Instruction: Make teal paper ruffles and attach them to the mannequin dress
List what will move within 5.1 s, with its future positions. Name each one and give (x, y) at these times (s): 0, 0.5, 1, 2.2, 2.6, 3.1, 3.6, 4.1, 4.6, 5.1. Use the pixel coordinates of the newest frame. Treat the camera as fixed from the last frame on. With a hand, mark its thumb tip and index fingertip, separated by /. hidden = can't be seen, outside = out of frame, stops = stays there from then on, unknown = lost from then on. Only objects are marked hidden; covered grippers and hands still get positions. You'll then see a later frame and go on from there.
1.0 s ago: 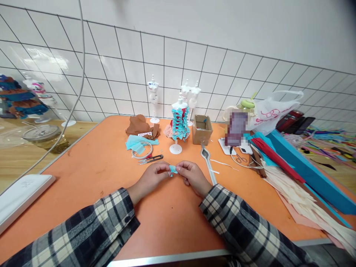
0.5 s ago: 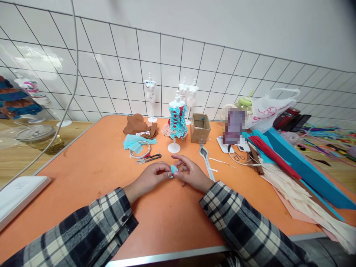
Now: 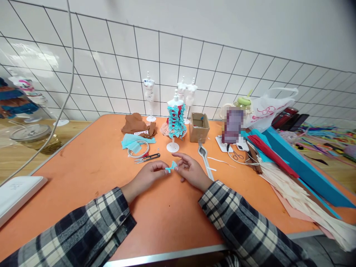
small teal paper piece: (171, 168) (172, 172) (171, 171) (147, 153) (156, 163) (159, 166) (161, 168) (163, 170) (161, 169) (161, 167)
black thread snips: (151, 157) (151, 157) (151, 157) (158, 161) (166, 166) (164, 169) stops
left hand: (171, 172)/(170, 174) (170, 173)/(170, 175) (171, 173)/(171, 161) (149, 155)/(149, 155) (160, 165)/(156, 166) (162, 167)/(159, 167) (163, 168)/(160, 169) (165, 172)/(162, 172) (165, 171)/(163, 171) (163, 168)/(160, 168)
right hand: (174, 170)/(172, 155) (172, 176)/(169, 169) (175, 170)/(172, 170) (165, 163)/(157, 158) (169, 169)/(169, 167) (165, 172)/(166, 172) stops

